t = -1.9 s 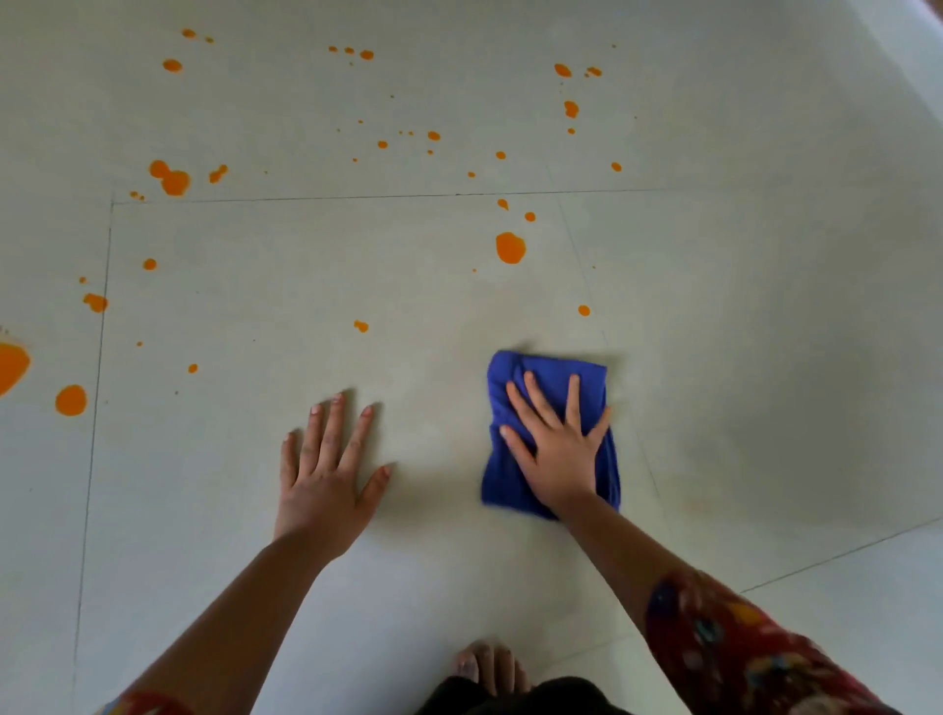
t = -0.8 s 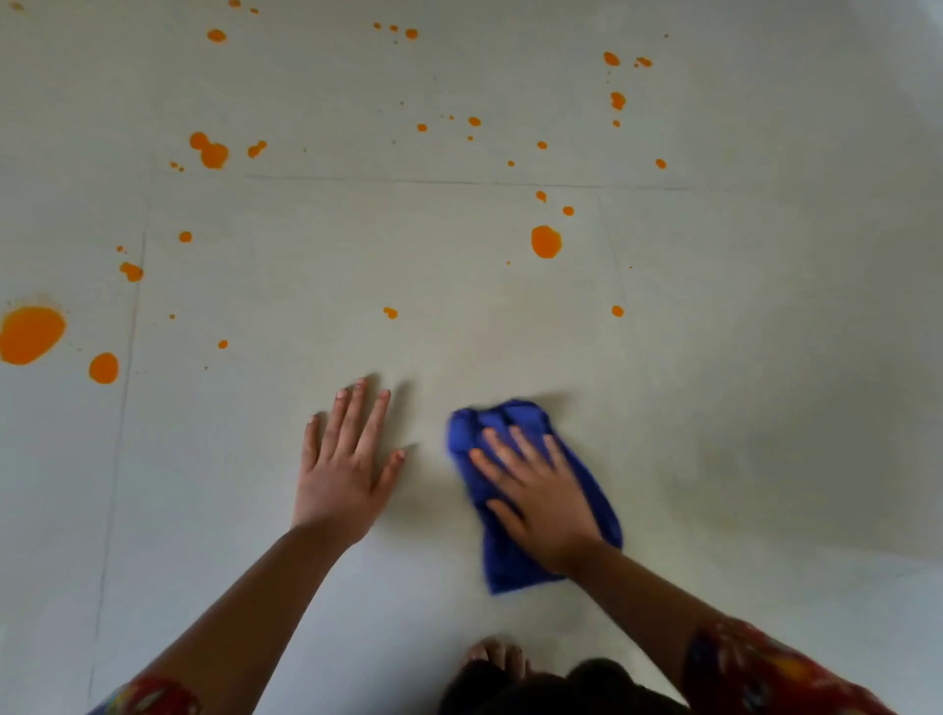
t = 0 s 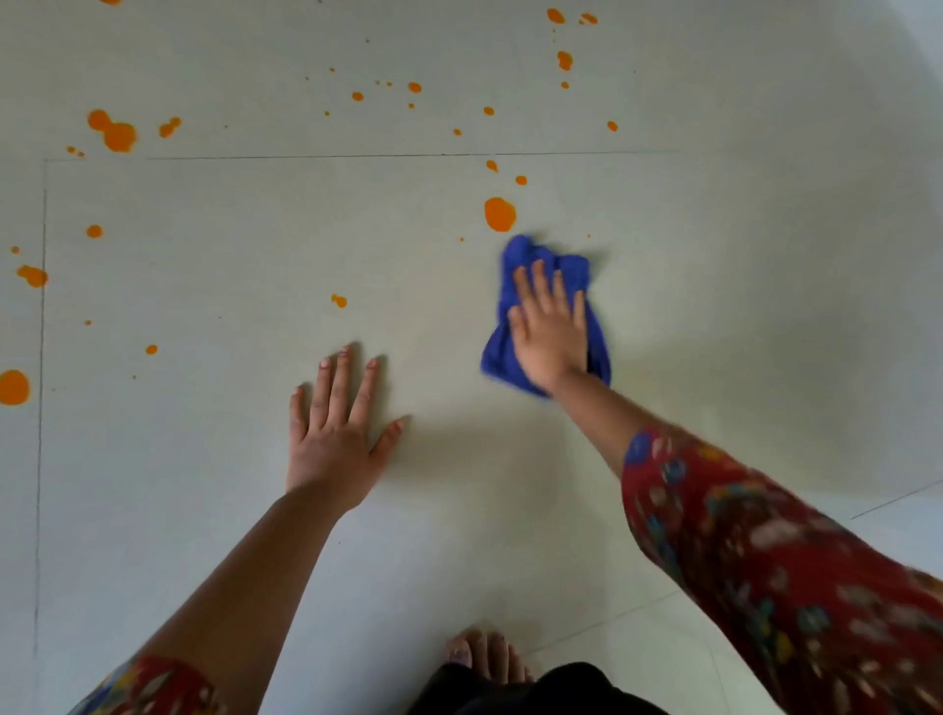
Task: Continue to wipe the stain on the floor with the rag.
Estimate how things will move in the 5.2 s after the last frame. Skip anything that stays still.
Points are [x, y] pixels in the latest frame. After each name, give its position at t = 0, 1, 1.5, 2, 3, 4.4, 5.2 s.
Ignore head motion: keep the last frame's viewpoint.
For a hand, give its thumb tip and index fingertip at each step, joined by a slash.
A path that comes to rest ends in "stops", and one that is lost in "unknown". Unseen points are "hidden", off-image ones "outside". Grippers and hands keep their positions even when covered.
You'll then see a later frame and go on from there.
blue cloth rag: [547, 318] [387, 359] [377, 410] [331, 449] [139, 511] outside outside
left hand: [399, 419]/[369, 358] [239, 416]/[210, 363] [227, 418]/[196, 364] [141, 527]/[132, 441] outside outside outside
right hand: [518, 308]/[527, 271] [348, 357]/[338, 312] [346, 435]/[303, 407] [296, 480]/[251, 442] [113, 561]/[49, 529] outside outside

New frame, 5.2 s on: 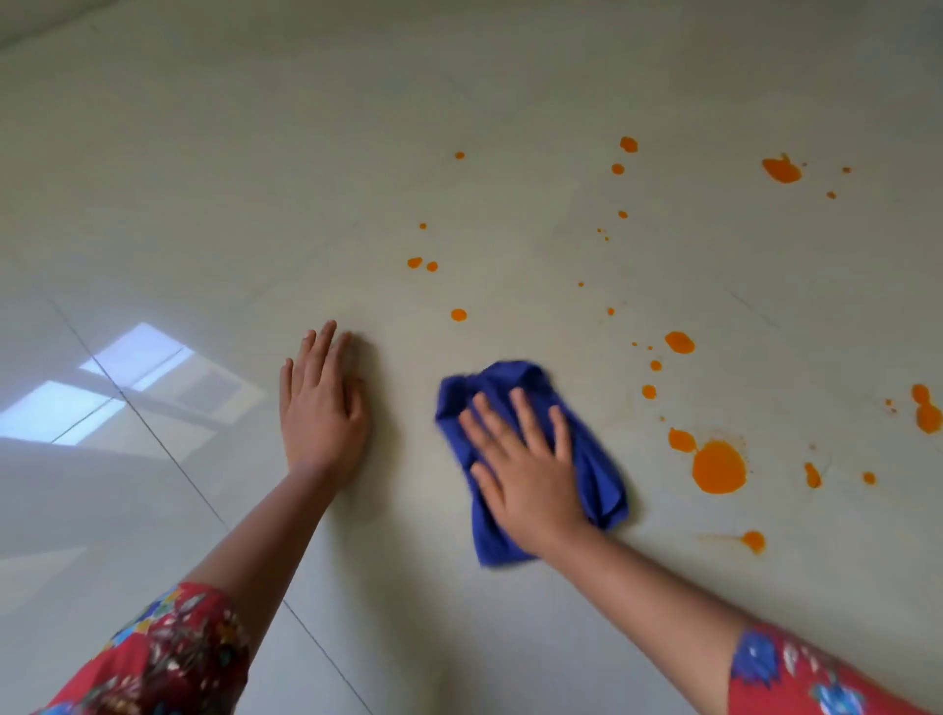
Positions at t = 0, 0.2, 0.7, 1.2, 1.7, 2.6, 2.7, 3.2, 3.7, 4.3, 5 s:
blue cloth rag: [526, 458] [484, 349] [469, 274] [473, 242] [459, 220] [479, 194] [533, 203] [547, 215] [528, 216] [628, 223] [675, 204]
left hand: [345, 382]/[342, 333] [335, 330]/[330, 280] [338, 299]/[331, 259] [345, 295]/[332, 258] [348, 301]/[332, 265] [375, 260]/[358, 232] [426, 232]/[412, 193] [445, 232]/[430, 199] [445, 234]/[431, 198] [453, 237]/[440, 200] [526, 245]/[521, 204]
right hand: [477, 460]/[472, 408] [445, 347]/[438, 310] [436, 271]/[434, 243] [439, 241]/[443, 211] [426, 221]/[433, 190] [452, 192]/[452, 170] [499, 198]/[506, 172] [520, 199]/[539, 175] [490, 204]/[503, 177] [602, 202]/[624, 186] [652, 187]/[665, 172]

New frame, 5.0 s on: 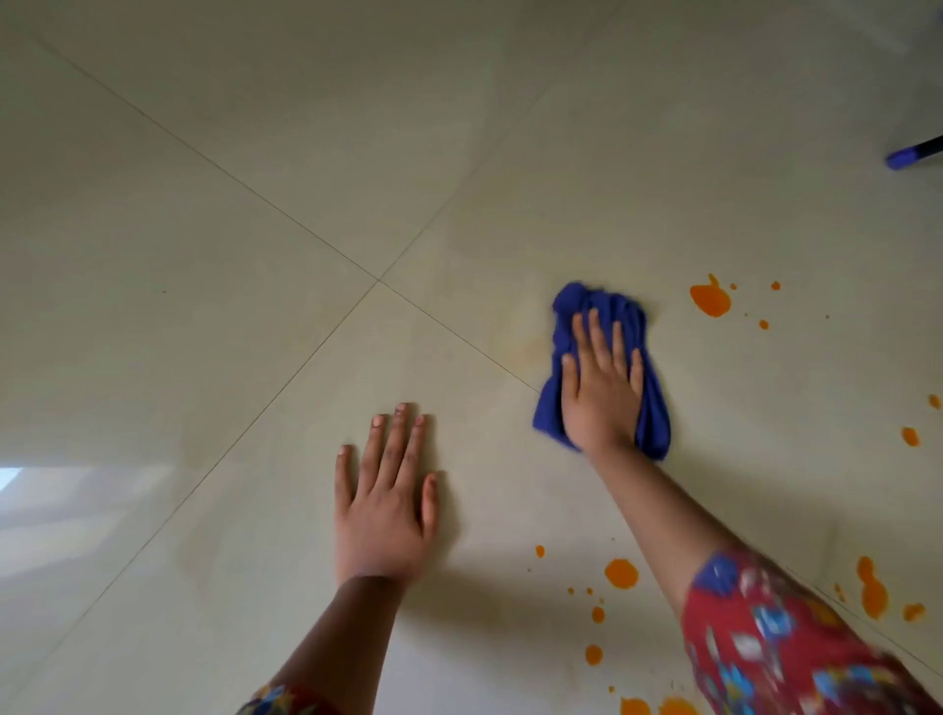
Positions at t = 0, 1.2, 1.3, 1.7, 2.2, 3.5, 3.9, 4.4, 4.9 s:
blue cloth rag: [601, 372] [548, 423] [542, 498] [532, 549] [571, 538] [615, 554] [618, 661] outside outside
left hand: [427, 478]/[414, 417] [425, 477]/[413, 420] [424, 478]/[412, 421] [423, 478]/[411, 420] [423, 478]/[413, 419] [466, 653]/[455, 582] [460, 654]/[455, 580] [576, 683]/[554, 597] [582, 665]/[559, 596]
right hand: [573, 356]/[585, 322] [508, 417]/[520, 372] [501, 498]/[500, 449] [489, 554]/[484, 503] [527, 534]/[525, 484] [577, 545]/[587, 495] [574, 656]/[576, 593] [629, 704]/[635, 641] outside/[652, 668]

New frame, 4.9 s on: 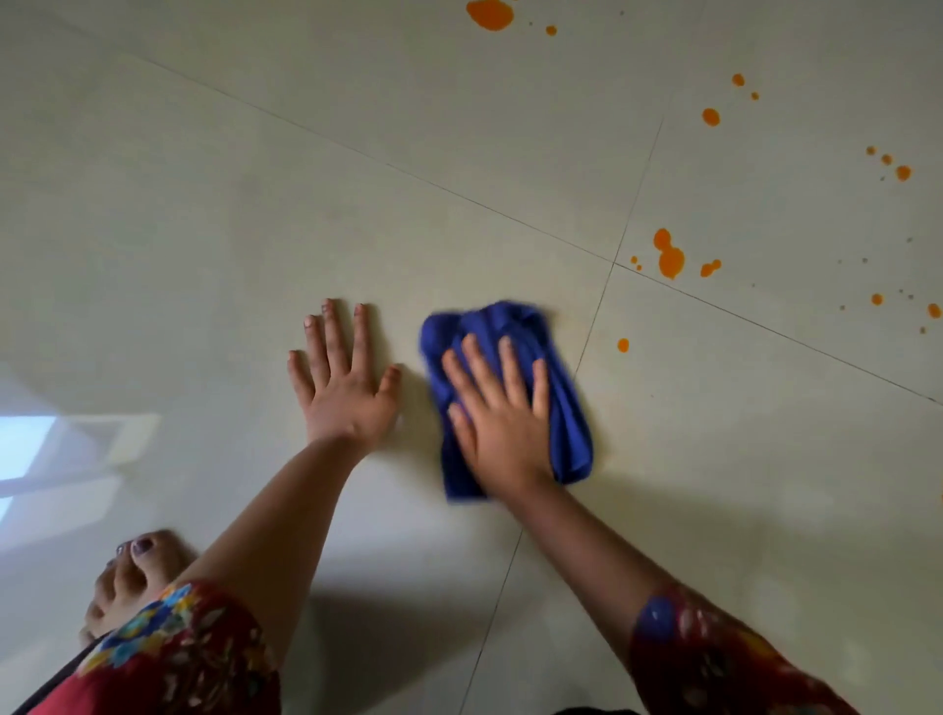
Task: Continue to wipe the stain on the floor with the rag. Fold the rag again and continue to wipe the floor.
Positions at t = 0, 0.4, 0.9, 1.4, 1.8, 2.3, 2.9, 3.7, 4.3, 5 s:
blue cloth rag: [504, 398] [563, 361] [549, 370] [471, 339] [449, 285] [407, 161] [432, 186] outside [631, 74] [570, 25]
left hand: [391, 362]/[356, 306] [396, 366]/[360, 307] [397, 366]/[360, 308] [355, 367]/[348, 303] [342, 278]/[371, 292] [336, 98]/[354, 124] [369, 206]/[406, 154] [449, 98]/[454, 86] [435, 35]/outside [432, 40]/outside
right hand: [457, 403]/[458, 353] [517, 352]/[532, 308] [508, 364]/[517, 318] [430, 344]/[422, 302] [529, 207]/[464, 213] [492, 172]/[484, 164] [500, 202]/[491, 157] [632, 29]/[651, 34] [603, 54]/[616, 31] [547, 27]/outside

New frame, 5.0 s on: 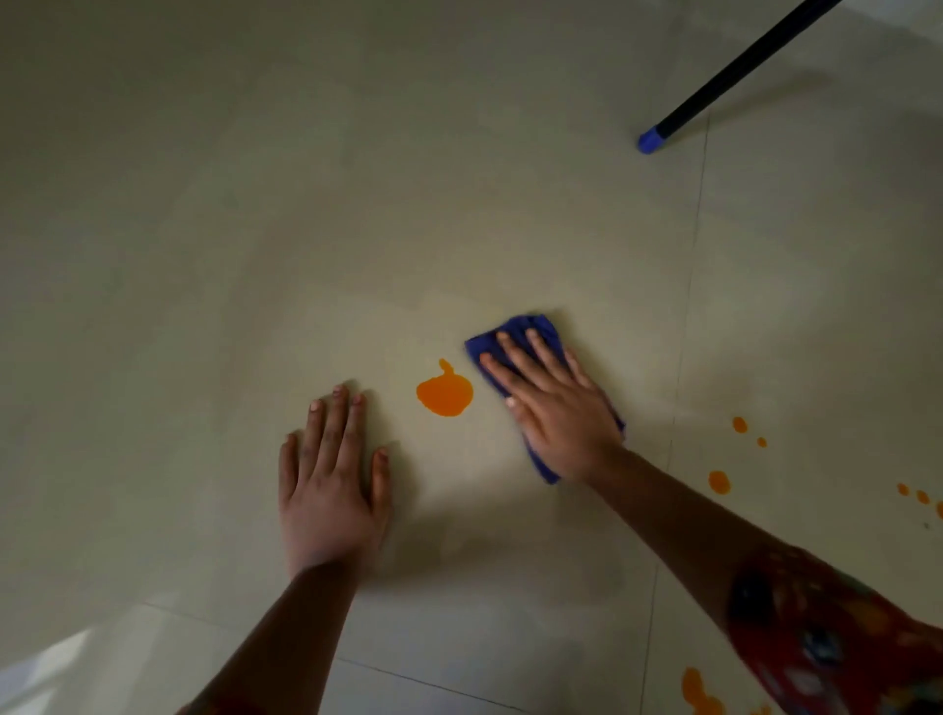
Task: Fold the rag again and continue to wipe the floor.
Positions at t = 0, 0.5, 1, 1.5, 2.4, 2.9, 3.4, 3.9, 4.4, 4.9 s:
blue cloth rag: [541, 394] [534, 359] [539, 365] [550, 349] [393, 335] [556, 464] [552, 520] [472, 461] [476, 534] [599, 615]
left hand: [375, 453]/[352, 396] [366, 452]/[345, 397] [351, 447]/[324, 397] [352, 449]/[329, 400] [360, 453]/[341, 399] [360, 454]/[342, 397] [363, 454]/[347, 396] [317, 561]/[256, 481] [341, 648]/[257, 520] outside/[395, 577]
right hand: [514, 396]/[493, 352] [510, 372]/[476, 345] [515, 376]/[483, 343] [514, 344]/[503, 297] [364, 349]/[332, 312] [520, 457]/[520, 403] [518, 540]/[485, 496] [439, 479]/[405, 441] [446, 555]/[409, 513] [558, 611]/[538, 552]

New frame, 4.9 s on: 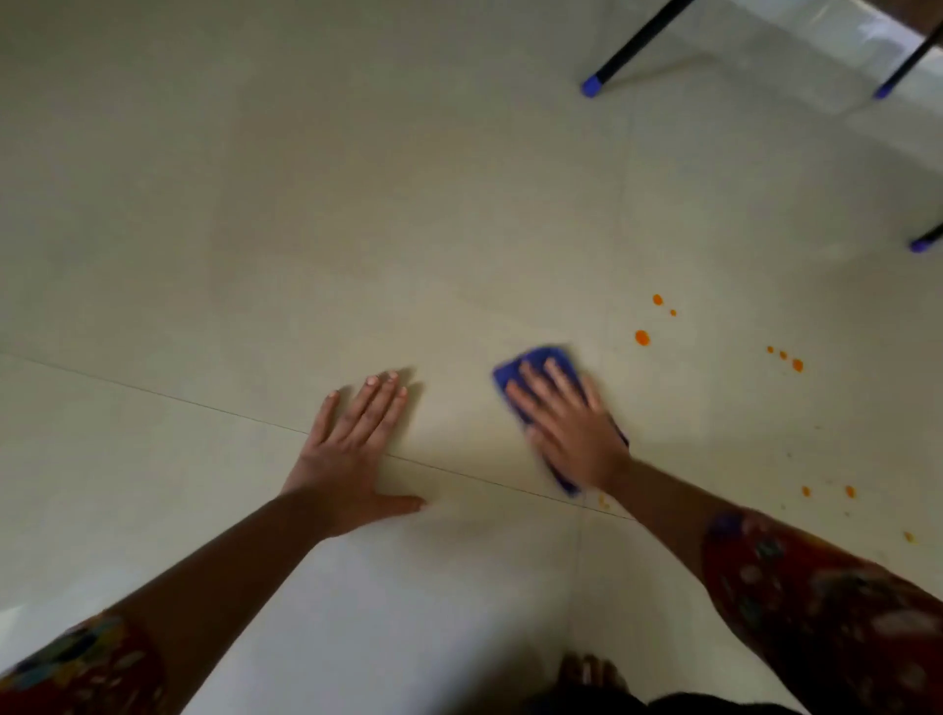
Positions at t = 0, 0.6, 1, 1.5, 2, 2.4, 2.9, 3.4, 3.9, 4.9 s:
blue cloth rag: [557, 417] [627, 475] [683, 463] [733, 524] [689, 468] [670, 448] [706, 401] [693, 389] [704, 370] [776, 444]
left hand: [428, 502]/[399, 395] [472, 562]/[471, 454] [553, 543]/[554, 421] [603, 564]/[577, 418] [628, 493]/[592, 380] [620, 472]/[576, 358] [630, 449]/[585, 333] [632, 448]/[578, 329] [629, 455]/[577, 329] [708, 530]/[706, 418]
right hand: [526, 421]/[511, 377] [597, 468]/[599, 417] [659, 450]/[660, 402] [695, 514]/[704, 463] [658, 470]/[649, 426] [644, 458]/[626, 415] [677, 404]/[662, 367] [669, 404]/[648, 374] [678, 383]/[658, 352] [752, 428]/[749, 395]

